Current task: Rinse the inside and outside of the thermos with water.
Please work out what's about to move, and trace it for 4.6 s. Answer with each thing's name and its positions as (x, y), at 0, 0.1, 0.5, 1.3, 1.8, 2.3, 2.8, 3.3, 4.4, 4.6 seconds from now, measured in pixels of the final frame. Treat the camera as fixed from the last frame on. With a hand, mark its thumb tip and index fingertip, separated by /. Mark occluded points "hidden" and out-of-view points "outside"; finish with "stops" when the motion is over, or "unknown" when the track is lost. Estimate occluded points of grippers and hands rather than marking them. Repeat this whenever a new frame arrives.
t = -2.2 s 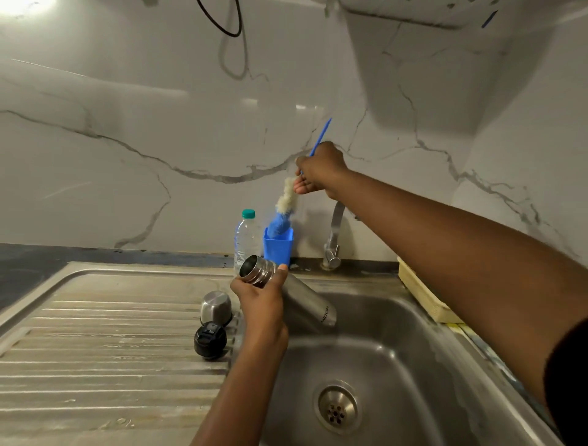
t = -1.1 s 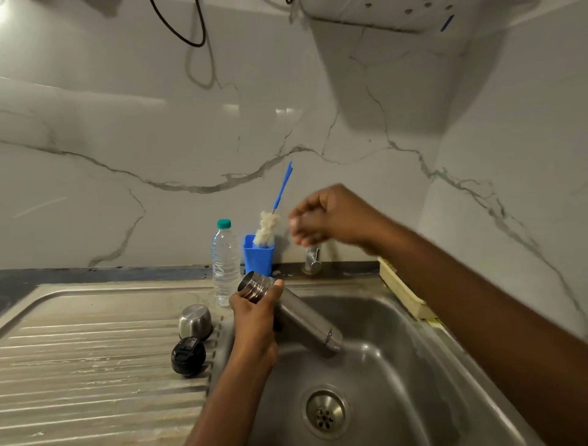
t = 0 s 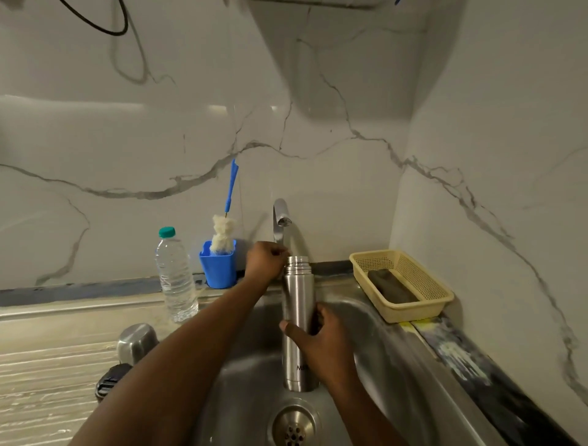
stainless steel thermos: (299, 324) (297, 324) (293, 330) (283, 330) (270, 292) (271, 286) (257, 290) (258, 291) (279, 318) (287, 330)
chrome faucet handle: (280, 252) (280, 253) (272, 260) stops
left hand: (287, 254)/(289, 254) (283, 253)/(286, 257) (266, 255)/(267, 259) (278, 269)/(273, 276) (246, 247)/(231, 247) (242, 249)/(228, 247) (223, 259)/(210, 257) (223, 259)/(214, 259) (271, 256)/(263, 266) (274, 266)/(275, 277)
right hand: (282, 322)/(303, 307) (281, 324)/(301, 309) (276, 328)/(295, 313) (273, 323)/(283, 302) (289, 329)/(293, 326) (310, 311)/(301, 316) (298, 315)/(289, 319) (296, 306)/(296, 301) (301, 314)/(291, 326) (273, 338)/(288, 313)

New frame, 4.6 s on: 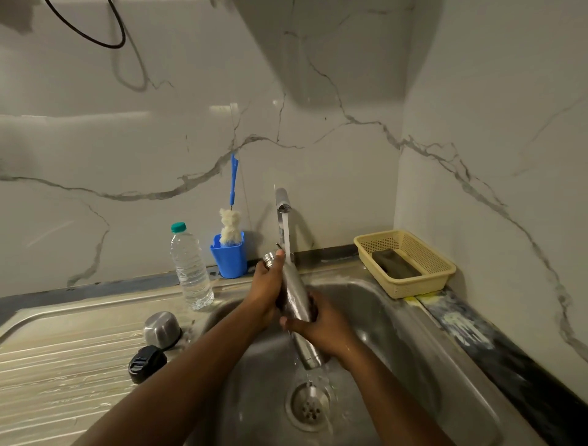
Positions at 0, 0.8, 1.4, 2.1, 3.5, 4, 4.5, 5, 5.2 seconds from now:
stainless steel thermos: (296, 309) (296, 323) (281, 286) (282, 293) (302, 335) (308, 317) (318, 319) (339, 288) (337, 278)
left hand: (280, 251)/(282, 262) (291, 260)/(297, 275) (260, 242)/(253, 246) (260, 246)/(257, 253) (278, 271)/(288, 278) (261, 294)/(265, 296) (247, 304)/(253, 299) (239, 316)/(243, 312) (239, 315)/(244, 311)
right hand: (282, 316)/(296, 294) (283, 320)/(291, 306) (280, 332)/(298, 307) (280, 342)/(297, 310) (283, 339)/(298, 311) (284, 328)/(304, 293) (304, 340)/(309, 290) (338, 301)/(317, 279) (330, 296)/(313, 271)

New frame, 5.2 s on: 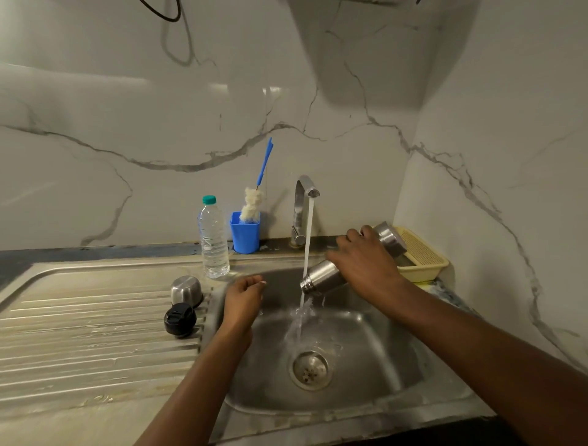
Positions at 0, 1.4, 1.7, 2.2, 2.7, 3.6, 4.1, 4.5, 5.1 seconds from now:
stainless steel thermos: (354, 259) (346, 283) (358, 275) (363, 290) (362, 294) (315, 244) (143, 219) (95, 264) (94, 278)
left hand: (262, 284)/(267, 281) (262, 284)/(264, 280) (261, 280)/(263, 274) (288, 238)/(289, 229) (293, 232)/(304, 225) (307, 284)/(297, 252) (171, 257)/(150, 230) (127, 296)/(101, 269) (125, 307)/(97, 284)
right hand: (346, 273)/(333, 251) (341, 299)/(329, 264) (350, 288)/(334, 261) (355, 303)/(339, 269) (355, 309)/(339, 272) (328, 266)/(297, 241) (267, 301)/(253, 282) (231, 320)/(220, 304) (228, 324)/(220, 307)

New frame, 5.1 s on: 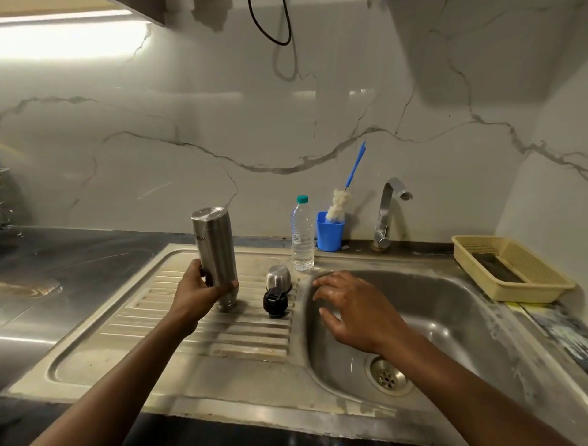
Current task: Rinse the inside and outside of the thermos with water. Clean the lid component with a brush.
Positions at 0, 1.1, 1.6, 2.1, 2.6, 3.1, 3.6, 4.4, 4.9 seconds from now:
blue and white bottle brush: (345, 192) (345, 192) (345, 192) (345, 192) (342, 191) (363, 151) (414, 230) (428, 278) (409, 283)
black thermos stopper lid: (276, 302) (277, 300) (314, 279) (329, 280) (325, 279) (328, 282) (333, 288) (333, 280) (329, 286)
left hand: (236, 284)/(216, 263) (295, 312)/(277, 281) (330, 291)/(316, 270) (348, 289)/(332, 266) (344, 288)/(328, 267) (347, 292)/(333, 267) (348, 296)/(328, 274) (345, 289)/(333, 269) (349, 292)/(339, 272)
right hand: (320, 311)/(312, 295) (323, 311)/(315, 296) (345, 280)/(342, 270) (340, 191)/(360, 187) (345, 175)/(346, 180) (373, 131)/(370, 146) (441, 215)/(426, 226) (444, 274)/(441, 280) (426, 282)/(424, 288)

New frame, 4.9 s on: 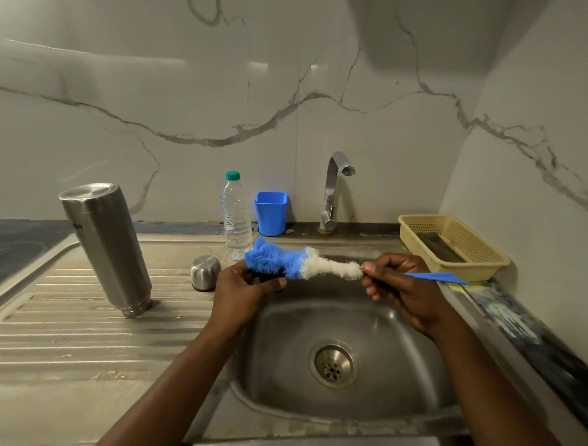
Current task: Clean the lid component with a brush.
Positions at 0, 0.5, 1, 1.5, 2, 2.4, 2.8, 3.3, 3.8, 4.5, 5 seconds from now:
blue and white bottle brush: (350, 270) (361, 267) (357, 265) (359, 265) (352, 268) (348, 268) (350, 266) (359, 267) (343, 272) (349, 267) (363, 265)
black thermos stopper lid: (262, 278) (261, 268) (265, 267) (265, 267) (270, 273) (272, 278) (279, 277) (277, 272) (276, 283) (272, 276) (265, 271)
left hand: (284, 284)/(274, 261) (271, 278)/(260, 258) (276, 279)/(266, 258) (274, 277)/(266, 258) (272, 278)/(270, 263) (275, 274)/(274, 266) (280, 278)/(278, 266) (273, 274)/(270, 261) (278, 283)/(272, 268) (273, 275)/(270, 265) (276, 286)/(253, 255)
right hand: (367, 268)/(366, 276) (380, 264)/(376, 270) (374, 263)/(367, 267) (372, 262)/(367, 269) (368, 265)/(360, 274) (376, 252)/(358, 268) (378, 249)/(361, 265) (385, 250)/(368, 264) (371, 255)/(354, 269) (376, 253)/(358, 265) (389, 247)/(371, 262)

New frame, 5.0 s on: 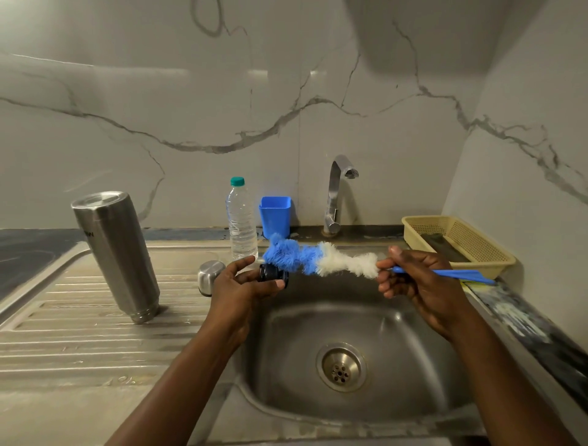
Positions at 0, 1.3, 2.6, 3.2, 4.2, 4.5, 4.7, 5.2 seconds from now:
left hand: (283, 289)/(259, 259) (274, 273)/(262, 269) (270, 267)/(275, 268) (271, 268)/(276, 267) (274, 270)/(269, 257) (282, 286)/(256, 259) (286, 294)/(250, 249) (279, 295)/(255, 245)
right hand: (394, 248)/(377, 263) (383, 252)/(369, 266) (382, 251)/(366, 266) (382, 251)/(366, 266) (395, 246)/(379, 263) (383, 251)/(367, 266) (379, 255)/(365, 271) (385, 253)/(369, 271)

